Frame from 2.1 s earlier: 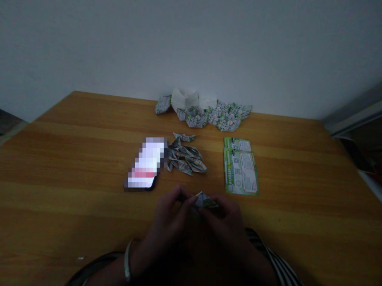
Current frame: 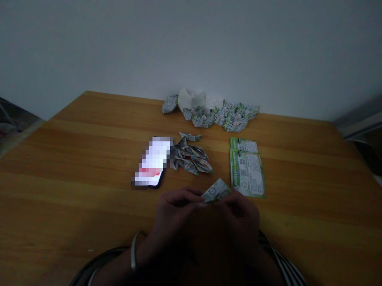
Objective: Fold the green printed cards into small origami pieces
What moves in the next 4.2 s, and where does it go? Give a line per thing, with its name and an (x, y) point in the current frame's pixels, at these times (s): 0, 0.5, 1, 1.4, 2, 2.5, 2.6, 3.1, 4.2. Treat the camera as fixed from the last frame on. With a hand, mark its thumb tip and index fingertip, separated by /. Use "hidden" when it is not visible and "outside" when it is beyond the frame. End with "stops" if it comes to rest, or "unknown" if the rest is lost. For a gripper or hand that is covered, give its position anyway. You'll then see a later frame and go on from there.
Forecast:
green printed card folded into origami: (215, 192) (218, 194) (220, 198) (213, 202) (207, 202) (207, 201) (209, 197) (205, 196) (208, 198)
left hand: (205, 203)/(203, 205) (208, 200)/(201, 195) (211, 204)/(212, 201) (210, 201)/(207, 214) (205, 196)/(205, 195) (204, 203)/(208, 199) (211, 209)/(210, 198) (201, 194)/(208, 183) (203, 211)/(212, 185)
right hand: (217, 202)/(218, 207) (218, 199)/(224, 212) (218, 197)/(224, 189) (213, 201)/(213, 190) (214, 198)/(211, 194) (216, 202)/(215, 202) (216, 200)/(217, 203) (207, 207)/(202, 187) (208, 211)/(203, 192)

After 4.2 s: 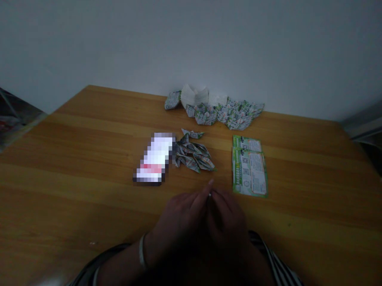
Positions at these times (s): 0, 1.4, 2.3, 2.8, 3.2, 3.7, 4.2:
left hand: (204, 209)/(214, 183) (210, 205)/(212, 180) (205, 191)/(211, 181) (205, 193)/(210, 184) (208, 200)/(209, 178) (202, 198)/(209, 182) (200, 182)/(199, 174)
right hand: (209, 209)/(205, 189) (223, 191)/(215, 180) (214, 203)/(212, 182) (220, 191)/(216, 184) (225, 189)/(219, 181) (224, 196)/(218, 197) (223, 188)/(220, 183)

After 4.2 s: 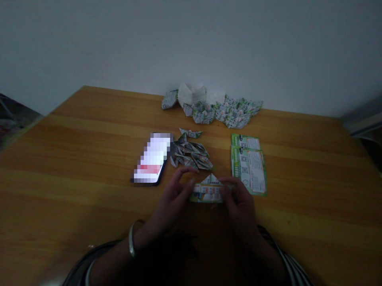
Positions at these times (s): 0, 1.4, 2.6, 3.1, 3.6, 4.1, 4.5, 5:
green printed card folded into origami: (209, 191) (213, 196) (217, 196) (212, 192) (215, 189) (216, 191) (215, 190) (203, 199)
left hand: (198, 182)/(197, 174) (199, 201)/(208, 194) (210, 199)/(216, 203) (203, 194)/(209, 194) (204, 194)/(212, 194) (202, 203)/(217, 188) (205, 195)/(215, 189) (202, 197)/(211, 191)
right hand: (222, 187)/(219, 183) (212, 199)/(211, 192) (212, 199)/(212, 194) (207, 203)/(210, 186) (210, 195)/(214, 185) (220, 189)/(212, 185) (213, 193)/(210, 178) (217, 201)/(205, 182)

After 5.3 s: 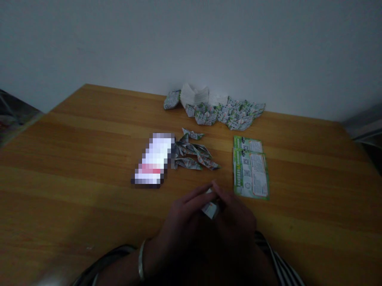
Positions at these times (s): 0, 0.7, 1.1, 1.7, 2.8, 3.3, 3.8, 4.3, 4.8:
green printed card folded into origami: (210, 207) (209, 202) (208, 200) (208, 199) (211, 198) (217, 202) (217, 205) (210, 207) (208, 203)
left hand: (206, 207)/(219, 191) (207, 202)/(216, 185) (200, 198)/(212, 179) (205, 194)/(211, 196) (208, 200)/(214, 185) (204, 211)/(218, 186) (209, 214)/(220, 194) (205, 203)/(204, 209) (200, 197)/(202, 205)
right hand: (214, 208)/(217, 187) (217, 204)/(211, 211) (227, 193)/(227, 181) (212, 202)/(207, 202) (218, 197)/(218, 181) (219, 198)/(216, 188) (217, 198)/(217, 196) (215, 206)/(206, 191) (211, 205)/(205, 189)

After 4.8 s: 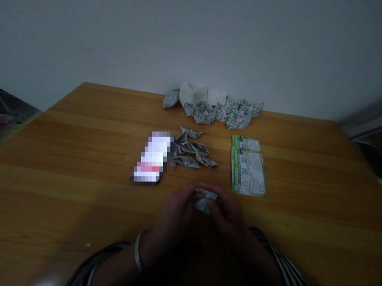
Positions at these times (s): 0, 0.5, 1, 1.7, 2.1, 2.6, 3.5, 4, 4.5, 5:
green printed card folded into origami: (205, 200) (209, 196) (198, 207) (208, 197) (210, 197) (210, 195) (211, 196) (205, 212) (203, 206) (202, 200)
left hand: (198, 195)/(200, 203) (203, 194)/(208, 193) (197, 189)/(201, 187) (203, 203)/(209, 188) (200, 201)/(210, 199) (205, 194)/(205, 196) (206, 192)/(205, 181) (207, 191)/(203, 205) (213, 204)/(219, 204) (203, 188)/(201, 169)
right hand: (209, 202)/(203, 186) (214, 194)/(205, 187) (205, 212)/(199, 188) (216, 200)/(213, 194) (221, 199)/(217, 198) (218, 193)/(218, 199) (218, 190)/(225, 196) (209, 204)/(212, 198) (202, 219)/(202, 190) (213, 204)/(201, 195)

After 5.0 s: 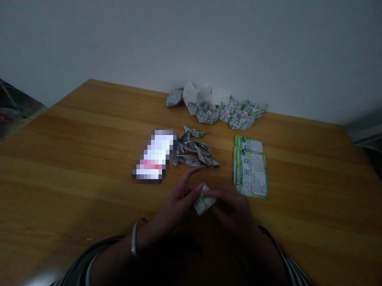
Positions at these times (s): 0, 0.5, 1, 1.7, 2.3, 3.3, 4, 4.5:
green printed card folded into origami: (204, 199) (212, 195) (213, 188) (213, 195) (215, 191) (206, 192) (209, 196) (210, 196)
left hand: (206, 187)/(203, 169) (205, 197)/(210, 196) (208, 191)/(207, 195) (212, 204)/(217, 208) (214, 203)/(223, 195) (209, 191)/(214, 184) (208, 197)/(220, 186) (205, 200)/(216, 183)
right hand: (215, 204)/(204, 195) (219, 197)/(216, 195) (218, 193)/(219, 196) (213, 196)/(215, 188) (215, 194)/(215, 187) (218, 199)/(203, 195) (212, 199)/(210, 195) (212, 195)/(208, 196)

